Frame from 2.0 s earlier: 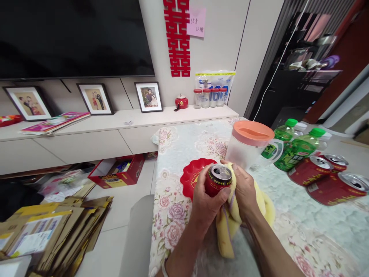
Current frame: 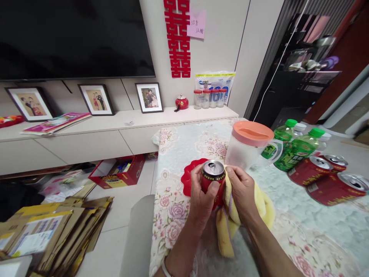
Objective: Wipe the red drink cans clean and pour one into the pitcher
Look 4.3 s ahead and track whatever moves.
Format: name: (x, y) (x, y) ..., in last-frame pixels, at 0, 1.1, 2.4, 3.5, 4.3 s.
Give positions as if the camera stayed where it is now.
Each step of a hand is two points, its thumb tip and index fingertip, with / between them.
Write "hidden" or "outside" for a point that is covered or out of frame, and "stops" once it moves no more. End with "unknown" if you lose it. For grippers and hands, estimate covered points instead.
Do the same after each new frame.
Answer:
red drink can: (212, 176) (210, 176) (203, 175) (204, 175) (210, 176)
left hand: (215, 180)/(206, 165) (214, 182)/(200, 165) (213, 178)/(196, 165) (213, 178)/(200, 166) (219, 180)/(205, 165)
right hand: (226, 166)/(223, 169) (219, 168)/(217, 174) (213, 172)/(213, 181) (216, 170)/(213, 176) (226, 168)/(222, 167)

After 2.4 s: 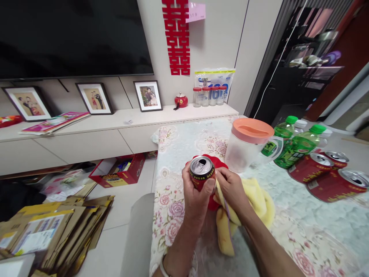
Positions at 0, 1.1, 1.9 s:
left hand: (212, 176)/(195, 163) (212, 176)/(199, 163) (218, 178)/(204, 163)
right hand: (212, 170)/(212, 178) (216, 168)/(213, 174) (225, 166)/(221, 165)

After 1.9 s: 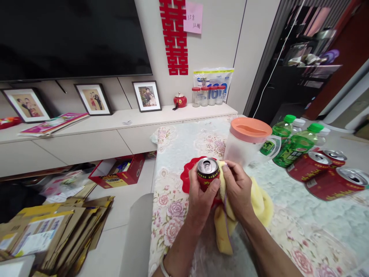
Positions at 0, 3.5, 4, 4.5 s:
red drink can: (208, 174) (205, 173) (197, 170) (201, 170)
left hand: (216, 178)/(203, 163) (214, 175)/(202, 163) (203, 171)/(194, 162) (212, 175)/(199, 162)
right hand: (223, 166)/(220, 164) (221, 170)/(220, 168) (214, 171)/(213, 173) (217, 169)/(215, 171)

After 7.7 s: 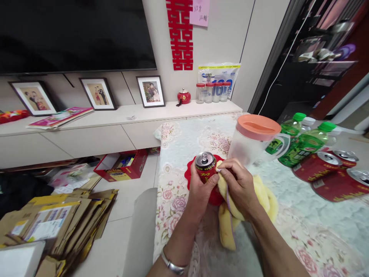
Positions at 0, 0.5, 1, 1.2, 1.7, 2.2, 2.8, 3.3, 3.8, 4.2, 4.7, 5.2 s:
left hand: (220, 173)/(205, 159) (216, 171)/(198, 158) (225, 177)/(210, 159) (227, 179)/(210, 160) (216, 171)/(199, 158) stops
right hand: (222, 168)/(218, 170) (219, 175)/(220, 181) (228, 165)/(225, 164) (228, 167)/(224, 167) (221, 176)/(221, 181) (226, 166)/(223, 167) (222, 175)/(220, 176) (223, 173)/(221, 172) (226, 171)/(221, 168) (226, 180)/(220, 177) (229, 168)/(225, 162) (224, 178)/(219, 175)

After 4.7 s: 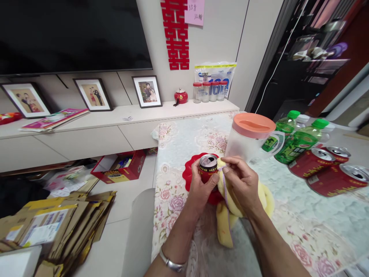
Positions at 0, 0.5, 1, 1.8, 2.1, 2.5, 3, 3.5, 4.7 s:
red drink can: (208, 168) (201, 166) (207, 168) (208, 168) (212, 167) (209, 169) (218, 172) (218, 174) (210, 168)
left hand: (218, 172)/(205, 159) (212, 169)/(201, 161) (221, 175)/(202, 157) (219, 175)/(202, 160) (210, 175)/(205, 162) (219, 176)/(204, 160) (229, 186)/(214, 163) (235, 187)/(211, 165) (217, 172)/(207, 158)
right hand: (225, 166)/(221, 160) (221, 177)/(216, 174) (223, 170)/(220, 169) (220, 170)/(214, 169) (214, 177)/(206, 181) (222, 169)/(219, 169) (232, 158)/(232, 160) (229, 158)/(229, 161) (226, 162)/(226, 166)

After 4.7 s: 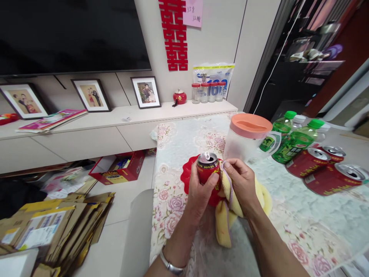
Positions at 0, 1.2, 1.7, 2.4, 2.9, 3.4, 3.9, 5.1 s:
red drink can: (208, 168) (210, 168) (204, 168) (217, 174) (210, 170) (204, 166) (215, 174) (204, 166)
left hand: (215, 172)/(205, 159) (214, 173)/(204, 158) (218, 174)/(199, 163) (225, 184)/(217, 163) unknown
right hand: (224, 162)/(224, 166) (220, 161)/(219, 167) (219, 165)/(219, 170) (231, 158)/(229, 162) (220, 162)/(219, 169) (218, 164)/(219, 171) (233, 161)/(232, 166) (219, 163)/(219, 170)

